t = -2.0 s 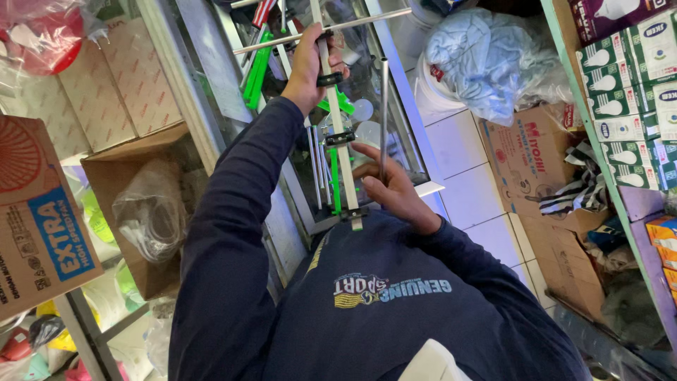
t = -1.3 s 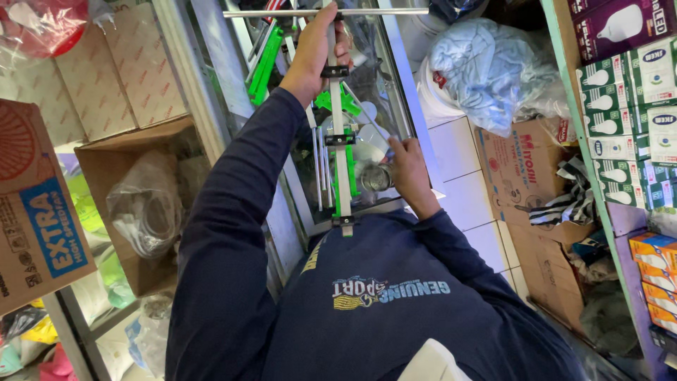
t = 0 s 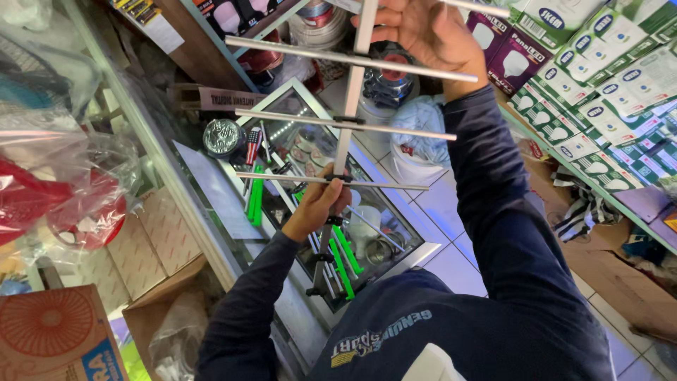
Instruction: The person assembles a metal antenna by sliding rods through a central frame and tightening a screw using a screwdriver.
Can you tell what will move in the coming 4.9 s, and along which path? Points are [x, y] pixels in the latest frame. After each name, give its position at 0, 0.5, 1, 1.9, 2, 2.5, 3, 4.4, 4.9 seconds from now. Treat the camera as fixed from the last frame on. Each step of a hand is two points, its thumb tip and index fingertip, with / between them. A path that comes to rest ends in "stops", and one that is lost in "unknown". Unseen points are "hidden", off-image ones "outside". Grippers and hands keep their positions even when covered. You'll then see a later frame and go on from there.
metal antenna frame with cross rods: [338, 178] [348, 182] [351, 178] [344, 178] [339, 174] [327, 151] [316, 151] [299, 156] [299, 166]
left hand: [339, 180]/[346, 179] [347, 184]/[358, 184] [356, 180]/[362, 180] [355, 176]/[352, 141] [350, 173]/[347, 137] [343, 149]/[337, 106] [320, 142]/[308, 117] [292, 189]/[297, 197] [259, 148]/[253, 144]
right hand: [443, 22]/[379, 1] outside/[382, 15] [521, 26]/[491, 17] [491, 31]/[498, 37] unknown

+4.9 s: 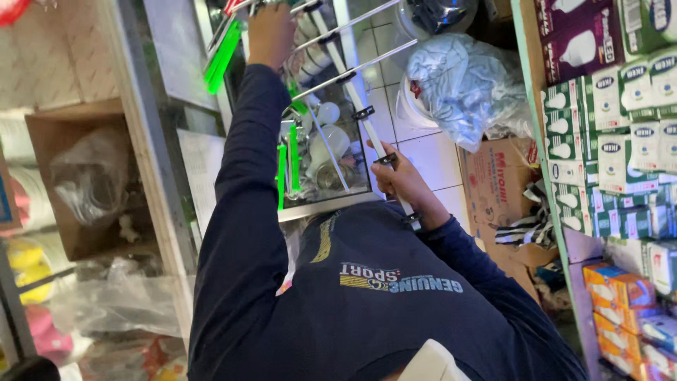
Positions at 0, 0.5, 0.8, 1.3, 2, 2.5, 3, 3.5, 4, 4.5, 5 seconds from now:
metal antenna frame with cross rods: [346, 76] [365, 76] [365, 76] [355, 86] [355, 79] [359, 79] [357, 82] [354, 78] [368, 62] stops
left hand: [292, 25]/[286, 16] [303, 22]/[297, 15] [278, 42]/[265, 24] [217, 64]/[218, 48] outside outside outside outside outside [214, 9]/[248, 6] outside
right hand: [373, 167]/[368, 143] [396, 167]/[388, 145] [391, 168]/[385, 146] [383, 182]/[378, 154] [388, 199]/[384, 158] [389, 202]/[387, 159] [387, 203]/[383, 159] [385, 200]/[383, 156] [387, 188]/[391, 144] [386, 183]/[393, 142] [384, 187]/[387, 145]

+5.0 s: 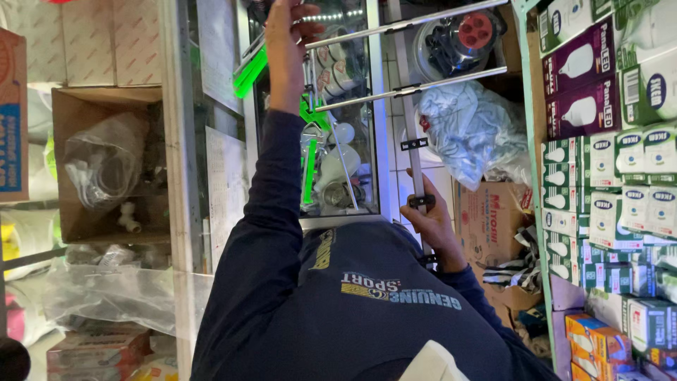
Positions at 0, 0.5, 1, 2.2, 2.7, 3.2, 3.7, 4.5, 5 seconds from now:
metal antenna frame with cross rods: [406, 91] [409, 87] [392, 75] [382, 68] [376, 80] [370, 87] [353, 130] [347, 116] [333, 97]
thin metal rod: [344, 166] [344, 166] [344, 166] [344, 166] [344, 166] [344, 166] [344, 166] [360, 169] [374, 171]
left hand: [275, 2]/outside [247, 17]/outside [255, 67]/[264, 29] [319, 76]/[340, 68] [380, 129]/[395, 128] [382, 135]/[389, 134] [352, 107]/[365, 109] [351, 111]/[360, 115] [335, 115]/[343, 113]
right hand: [402, 210]/[409, 170] [401, 208]/[407, 169] [389, 195]/[393, 158] [377, 188]/[388, 152] [373, 184]/[378, 157] [370, 182]/[373, 155] [376, 179]/[372, 168] [358, 185]/[362, 182] [375, 194]/[377, 187]

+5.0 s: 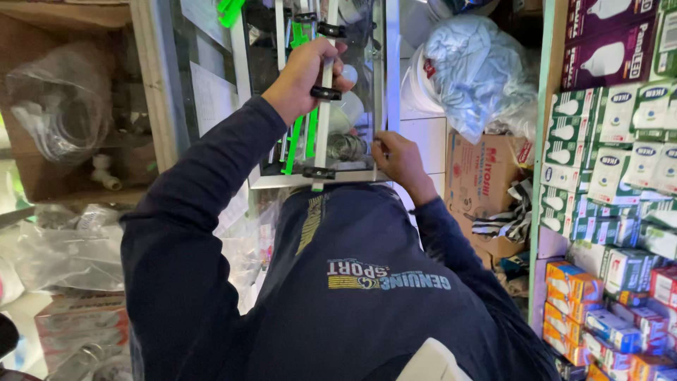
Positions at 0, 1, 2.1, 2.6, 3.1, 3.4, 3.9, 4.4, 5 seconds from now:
metal antenna frame with cross rods: [331, 26] [317, 15] outside [323, 1] [321, 0] outside stops
thin metal rod: [383, 122] [397, 75] [414, 58] [419, 49] [412, 49] [407, 52] [402, 54] [393, 60] [393, 59]
left hand: [333, 50]/[342, 48] [308, 28]/[326, 64] [329, 70]/[325, 74] [327, 69]/[328, 78] [327, 70]/[326, 77] [328, 66]/[328, 79] [328, 72]/[326, 74] [330, 68]/[323, 80] [327, 65]/[327, 71]
right hand: [375, 146]/[377, 138] [428, 99]/[422, 83] [445, 72]/[434, 59] [445, 55]/[447, 56] [438, 57]/[445, 57] [433, 60]/[440, 55] [429, 62]/[436, 62] [418, 71]/[423, 69] [415, 72]/[421, 69]

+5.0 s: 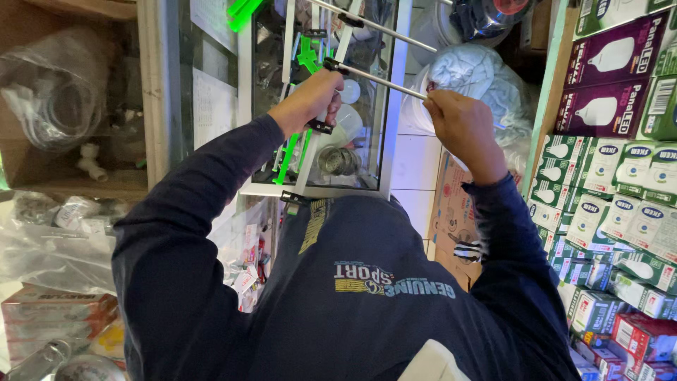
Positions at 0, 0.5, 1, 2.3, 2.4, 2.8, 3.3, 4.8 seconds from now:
thin metal rod: [416, 94] [411, 92] [404, 97] [394, 98] [394, 98] [387, 99] [401, 97] [423, 96]
left hand: [340, 84]/[340, 89] [327, 48]/[340, 85] [327, 47]/[338, 84] [331, 44]/[339, 81] [331, 43]/[339, 81] [331, 42]/[340, 80] [332, 38]/[346, 78] [329, 46]/[341, 85]
right hand: [424, 103]/[430, 101] [422, 99]/[427, 98] [413, 104]/[417, 104] [401, 105]/[403, 106] [400, 105]/[402, 106] [395, 108]/[397, 109] [409, 114]/[409, 108] [429, 103]/[429, 97]

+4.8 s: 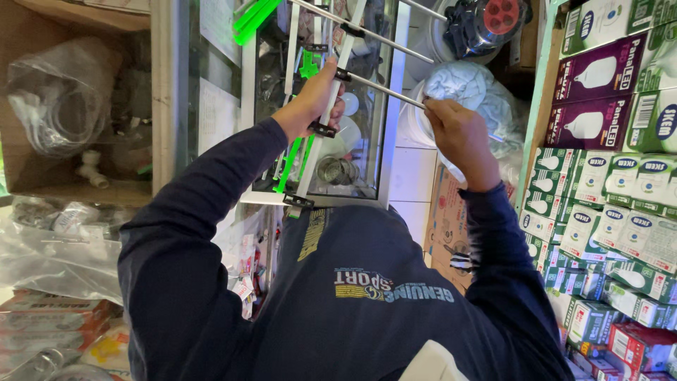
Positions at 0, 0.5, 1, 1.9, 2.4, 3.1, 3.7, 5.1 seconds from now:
metal antenna frame with cross rods: [351, 30] [351, 30] [356, 31] [357, 32] [356, 31] [377, 31] outside [356, 65]
thin metal rod: [421, 105] [414, 105] [413, 101] [395, 105] [385, 105] [379, 139] [423, 128] [462, 107]
left hand: [330, 56]/[341, 93] [330, 59]/[339, 94] [328, 56]/[346, 94] [330, 56]/[342, 92] [329, 55]/[341, 90] [340, 60]/[345, 95] [395, 65]/[393, 92] [410, 110]/[420, 86]
right hand: [426, 111]/[427, 106] [422, 111]/[424, 106] [417, 107]/[421, 101] [402, 113]/[404, 108] [391, 111]/[391, 108] [386, 137]/[372, 134] [407, 128]/[386, 126] [442, 100]/[431, 100]

